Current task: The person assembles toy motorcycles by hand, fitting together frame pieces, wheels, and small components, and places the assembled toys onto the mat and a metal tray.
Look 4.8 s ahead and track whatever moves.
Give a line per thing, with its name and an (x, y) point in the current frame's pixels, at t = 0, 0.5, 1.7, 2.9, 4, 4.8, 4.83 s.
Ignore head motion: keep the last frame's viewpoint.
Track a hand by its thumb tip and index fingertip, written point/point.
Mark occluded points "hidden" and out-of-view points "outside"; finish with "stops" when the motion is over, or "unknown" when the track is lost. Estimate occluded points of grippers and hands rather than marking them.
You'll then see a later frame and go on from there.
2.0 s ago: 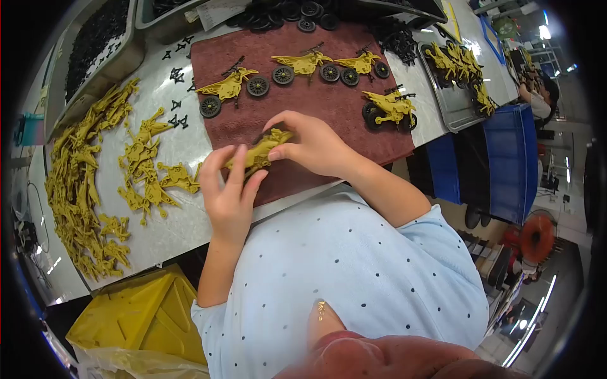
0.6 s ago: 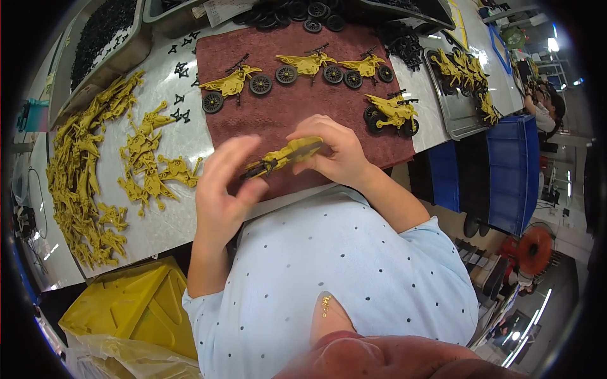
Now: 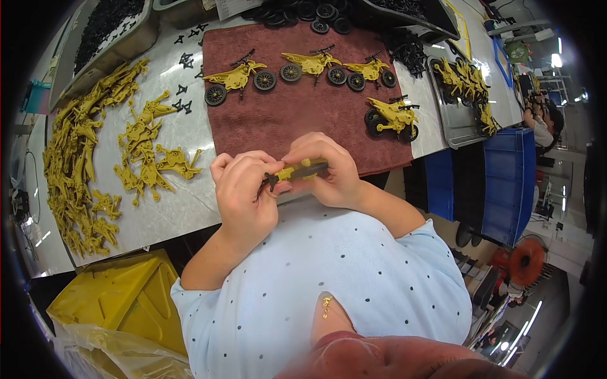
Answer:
yellow toy motorcycle: (292, 173) (302, 162) (367, 135) stops
yellow motorcycle frame half: (176, 162) (176, 162) (176, 162) (239, 69) (238, 77) stops
left hand: (280, 179)/(276, 170) (280, 176)/(287, 161) (294, 140)/(298, 126) (232, 91)/(228, 59) (235, 91)/(229, 71) stops
right hand: (288, 187)/(290, 160) (299, 181)/(301, 153) (390, 147)/(378, 145) (246, 62)/(245, 57) (245, 80)/(244, 62) (248, 77)/(251, 59) (248, 78)/(251, 59)

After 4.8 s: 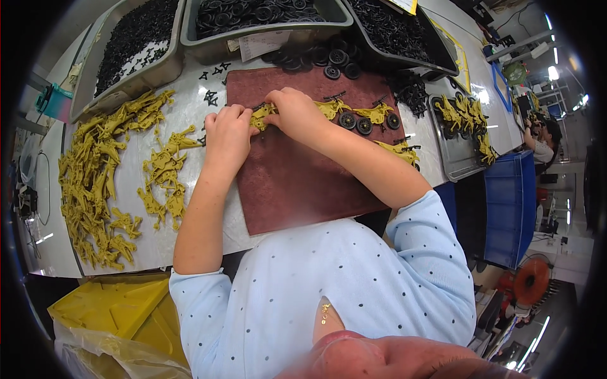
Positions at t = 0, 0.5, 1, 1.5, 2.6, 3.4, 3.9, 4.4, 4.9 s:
yellow toy motorcycle with black wheels: (258, 119) (260, 118) (261, 116) (266, 152) (280, 188) (276, 189) (276, 189) (278, 188) (272, 187)
yellow motorcycle frame half: (260, 117) (261, 117) (261, 115) (267, 151) (280, 188) (276, 189) (276, 189) (278, 189) (268, 186)
left hand: (254, 129)/(250, 112) (254, 128)/(254, 117) (253, 127)/(254, 115) (260, 169)/(258, 149) (271, 200)/(271, 181) (269, 210)/(263, 182) (269, 206)/(261, 183) (271, 208)/(267, 183) (269, 200)/(265, 178)
right hand: (267, 119)/(270, 101) (266, 124)/(273, 104) (267, 121)/(272, 102) (279, 138)/(282, 128) (281, 189)/(297, 174) (278, 201)/(297, 167) (281, 198)/(297, 170) (284, 197)/(298, 162) (308, 175)/(308, 161)

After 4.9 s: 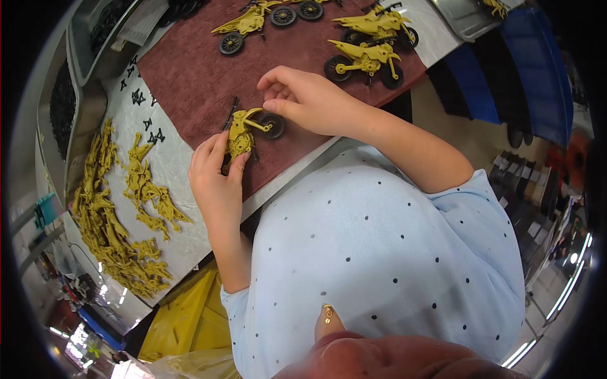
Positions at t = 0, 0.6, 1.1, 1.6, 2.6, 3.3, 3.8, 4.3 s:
yellow toy motorcycle with black wheels: (241, 138) (239, 134) (238, 131) (239, 131) (238, 142) (221, 142) (216, 151) (208, 154)
yellow motorcycle frame half: (241, 138) (239, 134) (238, 131) (239, 130) (238, 142) (217, 142) (211, 150) (199, 153)
left hand: (245, 154)/(226, 135) (237, 156)/(222, 136) (236, 153)/(225, 136) (235, 152)/(231, 137) (243, 155)/(225, 135) (224, 163)/(205, 143) (216, 175)/(197, 154) (206, 175)/(202, 161)
right hand: (268, 104)/(264, 87) (263, 118)/(259, 107) (242, 138)/(250, 107) (244, 143)/(251, 109) (239, 126)/(240, 114) (233, 150)/(220, 151) (240, 172)/(224, 162) (240, 181)/(222, 153)

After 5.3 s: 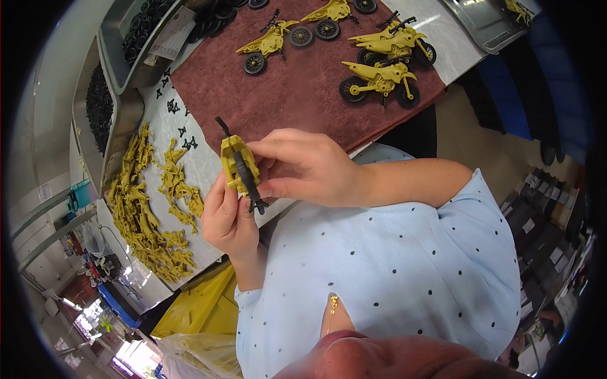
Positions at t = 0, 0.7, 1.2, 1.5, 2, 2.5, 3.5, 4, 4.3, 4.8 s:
yellow toy motorcycle with black wheels: (241, 169) (262, 151) (268, 133) (272, 142) (270, 146) (263, 158) (287, 148) (287, 128) (292, 131) (295, 147)
yellow motorcycle frame half: (233, 170) (260, 151) (268, 133) (272, 142) (270, 147) (266, 161) (289, 149) (290, 129) (294, 132) (297, 149)
left hand: (247, 191)/(233, 173) (271, 182)/(262, 164) (261, 165)/(252, 149) (273, 161)/(279, 147) (284, 163)/(282, 151) (275, 164)/(269, 159) (277, 162)/(271, 145) (289, 154)/(273, 139) (290, 157)/(272, 142) (284, 161)/(273, 146)
right hand: (264, 191)/(242, 152) (282, 174)/(258, 151) (285, 138)/(269, 128) (284, 151)/(269, 140) (289, 150)/(277, 137) (283, 155)/(271, 147) (294, 155)/(278, 135) (293, 142)/(294, 132) (295, 143)/(278, 121) (300, 164)/(280, 139)

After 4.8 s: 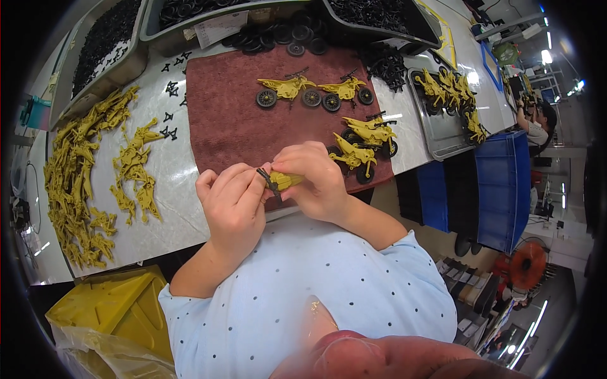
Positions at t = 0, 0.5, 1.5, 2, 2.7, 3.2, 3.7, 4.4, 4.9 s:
yellow toy motorcycle with black wheels: (281, 180) (273, 170) (277, 180) (277, 185) (271, 179) (269, 185) (265, 183) (270, 182) (281, 191)
yellow motorcycle frame half: (282, 183) (275, 173) (277, 183) (278, 188) (272, 182) (269, 188) (265, 186) (270, 183) (280, 187)
left hand: (264, 188)/(263, 172) (271, 201)/(260, 175) (279, 191)/(268, 169) (275, 194)/(270, 173) (267, 193)/(257, 168) (264, 204)/(250, 182) (254, 204)/(248, 179) (255, 192)/(250, 173) (248, 185)/(268, 187)
right hand: (277, 196)/(276, 169) (277, 182)/(279, 161) (292, 194)/(290, 166) (294, 190)/(287, 168) (299, 178)/(277, 161) (294, 191)/(282, 163) (293, 188)/(280, 159) (289, 153)/(281, 140) (290, 206)/(279, 168)

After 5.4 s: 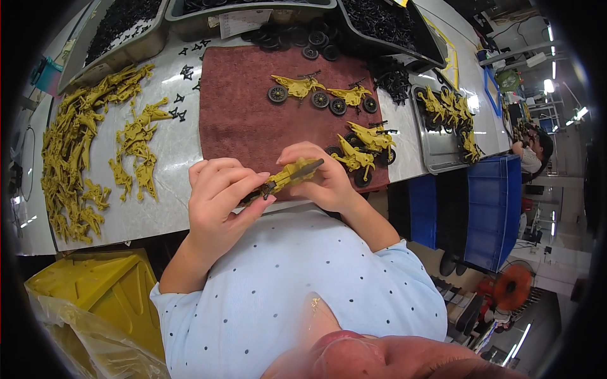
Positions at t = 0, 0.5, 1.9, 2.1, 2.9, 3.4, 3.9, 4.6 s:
yellow toy motorcycle with black wheels: (280, 181) (277, 183) (291, 187) (292, 186) (293, 187) (280, 178) (281, 174) (286, 183)
yellow motorcycle frame half: (279, 177) (276, 179) (290, 184) (292, 183) (290, 184) (278, 176) (279, 172) (286, 180)
left hand: (267, 200)/(263, 180) (273, 195)/(262, 168) (276, 203)/(273, 177) (277, 205)/(274, 178) (279, 203)/(273, 187) (274, 193)/(265, 184) (273, 187)/(263, 183) (274, 196)/(277, 171)
right hand: (284, 195)/(282, 163) (284, 194)/(282, 166) (295, 194)/(295, 171) (296, 198)/(292, 170) (302, 200)/(289, 170) (293, 186)/(285, 160) (301, 169)/(291, 156) (287, 193)/(292, 170)

